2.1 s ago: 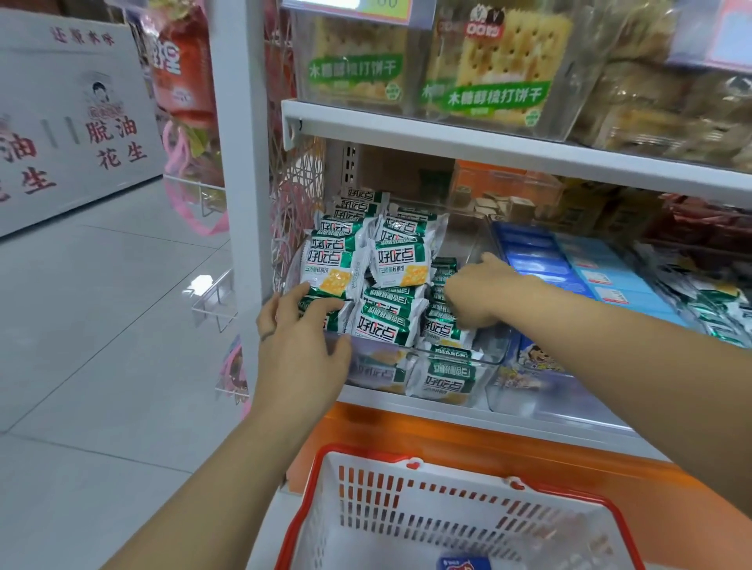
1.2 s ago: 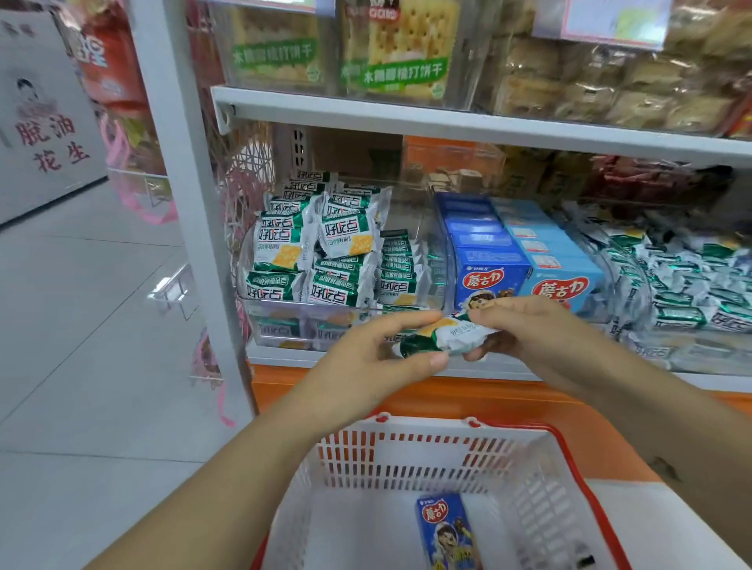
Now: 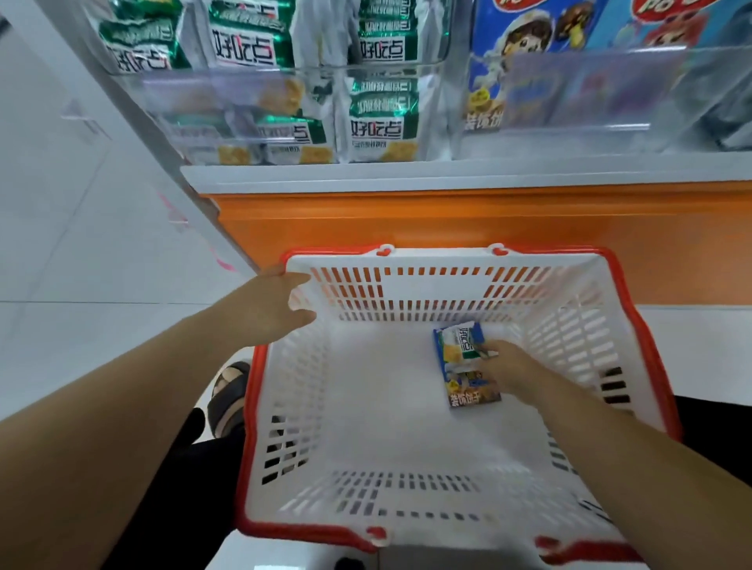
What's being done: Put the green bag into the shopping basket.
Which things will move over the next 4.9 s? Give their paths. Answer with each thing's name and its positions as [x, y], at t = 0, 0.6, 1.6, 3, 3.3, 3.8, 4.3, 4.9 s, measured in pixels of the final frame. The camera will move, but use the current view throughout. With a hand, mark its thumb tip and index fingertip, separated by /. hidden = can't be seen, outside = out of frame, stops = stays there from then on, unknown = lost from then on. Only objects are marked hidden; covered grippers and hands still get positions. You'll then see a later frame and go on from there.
green and white biscuit packet: hidden hidden [373, 32] hidden outside outside outside outside
left hand: [317, 305]/[311, 266] [332, 187]/[339, 152] [197, 52]/[223, 22] outside outside outside/[267, 7] [280, 9]/[252, 33] outside
right hand: [469, 368]/[468, 362] [457, 264]/[444, 233] [398, 46]/[419, 0] outside unknown

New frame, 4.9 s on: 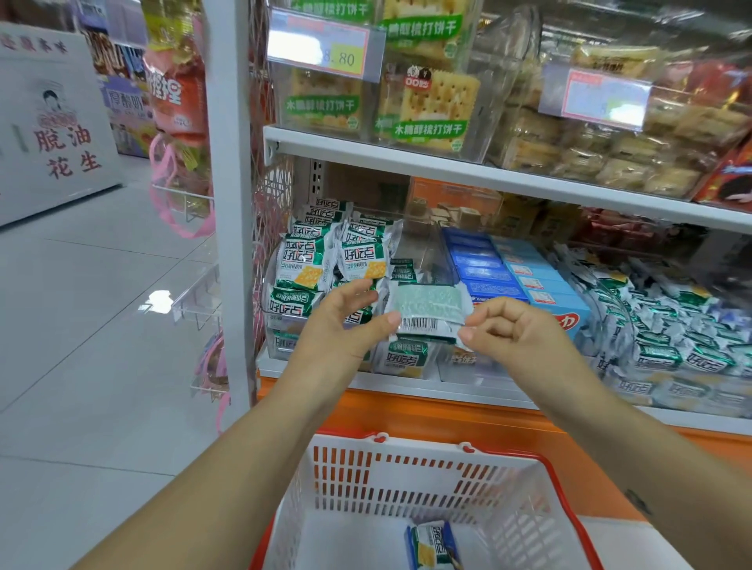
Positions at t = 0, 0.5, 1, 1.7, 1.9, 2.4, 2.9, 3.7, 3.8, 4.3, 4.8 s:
green and white biscuit packet: [428, 311] [433, 327] [413, 325] [414, 303] [408, 310] [408, 325] stops
green and white biscuit packet: hidden hidden hidden hidden hidden hidden [402, 302] [419, 269] [424, 276] [478, 376] [490, 383]
left hand: [400, 309]/[383, 275] [406, 334]/[400, 321] [397, 320]/[394, 308] [322, 288]/[323, 278] [319, 289]/[322, 280] [321, 294]/[326, 283] [316, 298]/[323, 287] [317, 296]/[323, 287] [320, 294]/[327, 282] [476, 374]/[470, 364] [473, 390]/[466, 379]
right hand: [454, 332]/[463, 326] [452, 347]/[447, 335] [431, 327]/[432, 302] [417, 297]/[401, 281] [409, 306]/[407, 294] [405, 319]/[398, 312] [414, 308]/[407, 289] [416, 266]/[439, 264] [422, 274]/[448, 272] [491, 400]/[481, 360] [525, 375]/[530, 381]

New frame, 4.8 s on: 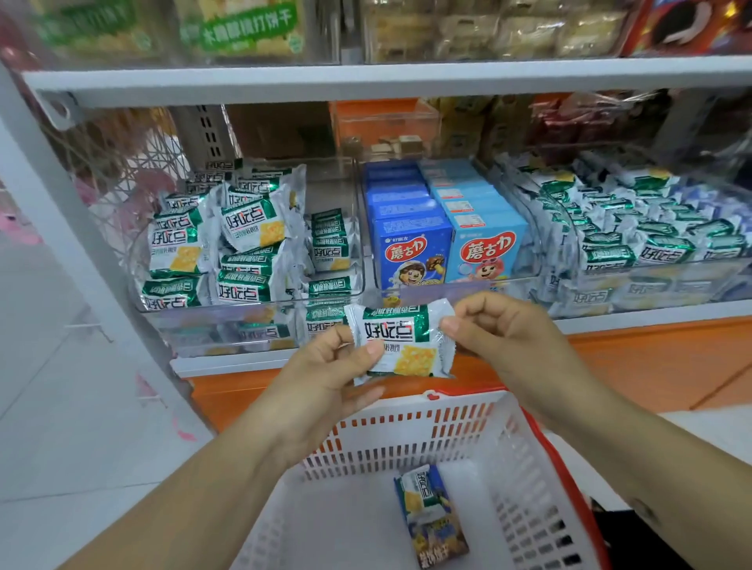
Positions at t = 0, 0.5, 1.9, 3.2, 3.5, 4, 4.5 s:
green and white biscuit packet: [401, 338] [377, 338] [393, 345] [350, 285] [313, 252] [316, 240] [330, 270]
left hand: [380, 352]/[384, 337] [364, 341]/[362, 342] [370, 340]/[356, 290] [313, 263]/[323, 238] [305, 250]/[309, 220] [249, 222]/[252, 186] [240, 235]/[248, 205]
right hand: [437, 321]/[442, 328] [410, 348]/[416, 356] [422, 346]/[426, 308] [365, 287]/[361, 259] [323, 259]/[311, 207] [330, 235]/[310, 225] [329, 271]/[324, 262]

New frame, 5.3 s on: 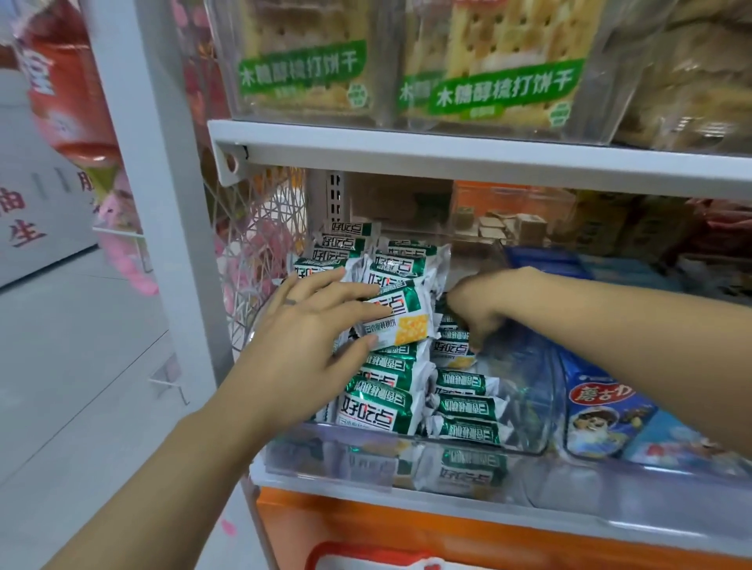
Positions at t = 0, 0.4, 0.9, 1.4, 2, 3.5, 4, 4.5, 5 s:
green and white biscuit packet: [454, 347] [479, 325] [665, 558] outside outside outside outside outside [545, 372]
left hand: [376, 330]/[392, 306] [390, 342]/[401, 304] [614, 521]/[625, 476] outside [584, 567]/[586, 564] outside/[612, 527] outside/[629, 566] outside [418, 362]/[439, 342]
right hand: [468, 349]/[468, 338] [479, 311]/[526, 299] [663, 553]/[649, 511] outside outside outside outside outside [551, 378]/[537, 325]

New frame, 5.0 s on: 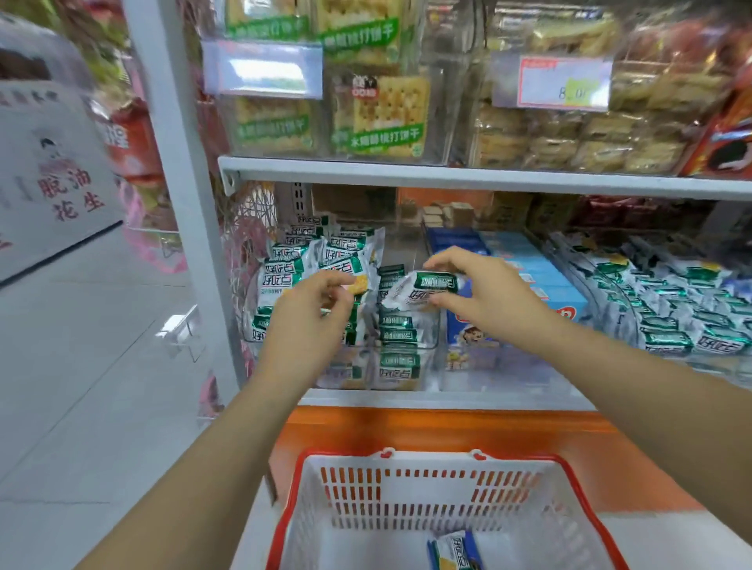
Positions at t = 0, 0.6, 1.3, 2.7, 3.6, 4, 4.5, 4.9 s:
green and white biscuit packet: [421, 289] [396, 302] [396, 311] stops
green and white biscuit packet: hidden hidden [393, 293] [452, 387] [472, 416] [478, 404] [480, 413] [474, 398]
left hand: [349, 287]/[360, 276] [339, 281]/[344, 246] [328, 275]/[336, 255] [433, 361]/[439, 340] [432, 390]/[451, 404] [443, 397]/[458, 388] [447, 425]/[449, 416] [437, 405]/[434, 410]
right hand: [428, 295]/[420, 266] [398, 299]/[398, 283] [401, 285]/[398, 278] [475, 371]/[492, 388] [495, 421]/[525, 432] [505, 406]/[525, 420] [516, 419]/[514, 422] [513, 397]/[514, 409]

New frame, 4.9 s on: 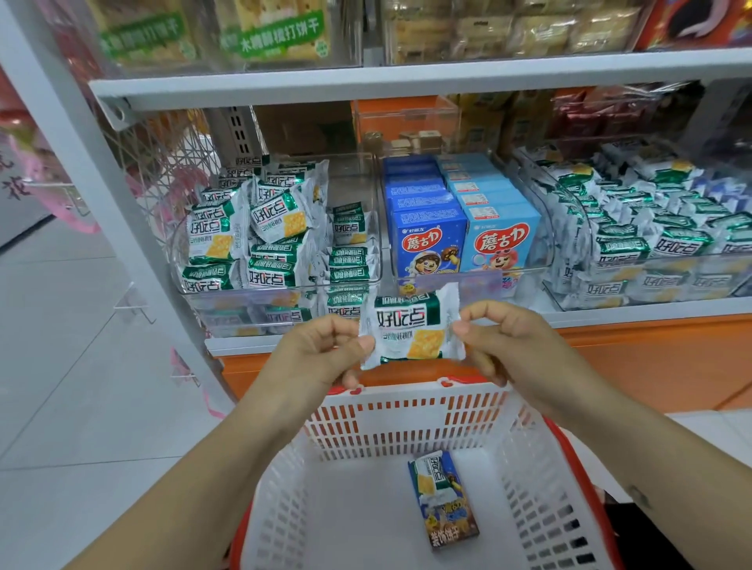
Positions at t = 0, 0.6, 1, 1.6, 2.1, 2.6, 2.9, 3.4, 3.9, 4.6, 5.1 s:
green and white biscuit packet: [410, 327] [408, 343] [406, 338] [392, 342] [350, 218] [292, 221] [286, 221] [336, 195] [355, 221] [363, 246] [361, 249]
left hand: [372, 339]/[369, 343] [398, 353]/[395, 327] [391, 350]/[392, 317] [381, 328]/[381, 331] [257, 220]/[261, 212] [242, 189]/[248, 176] [270, 223]/[258, 186] [252, 205]/[242, 166] [285, 196]/[294, 173] stops
right hand: [451, 322]/[451, 334] [436, 342]/[456, 333] [445, 323]/[457, 333] [397, 388]/[394, 344] [358, 217]/[347, 193] [277, 210]/[270, 195] [271, 225]/[259, 192] [319, 205]/[313, 166] [345, 228]/[343, 200] [349, 243]/[344, 229] [352, 225]/[352, 204]

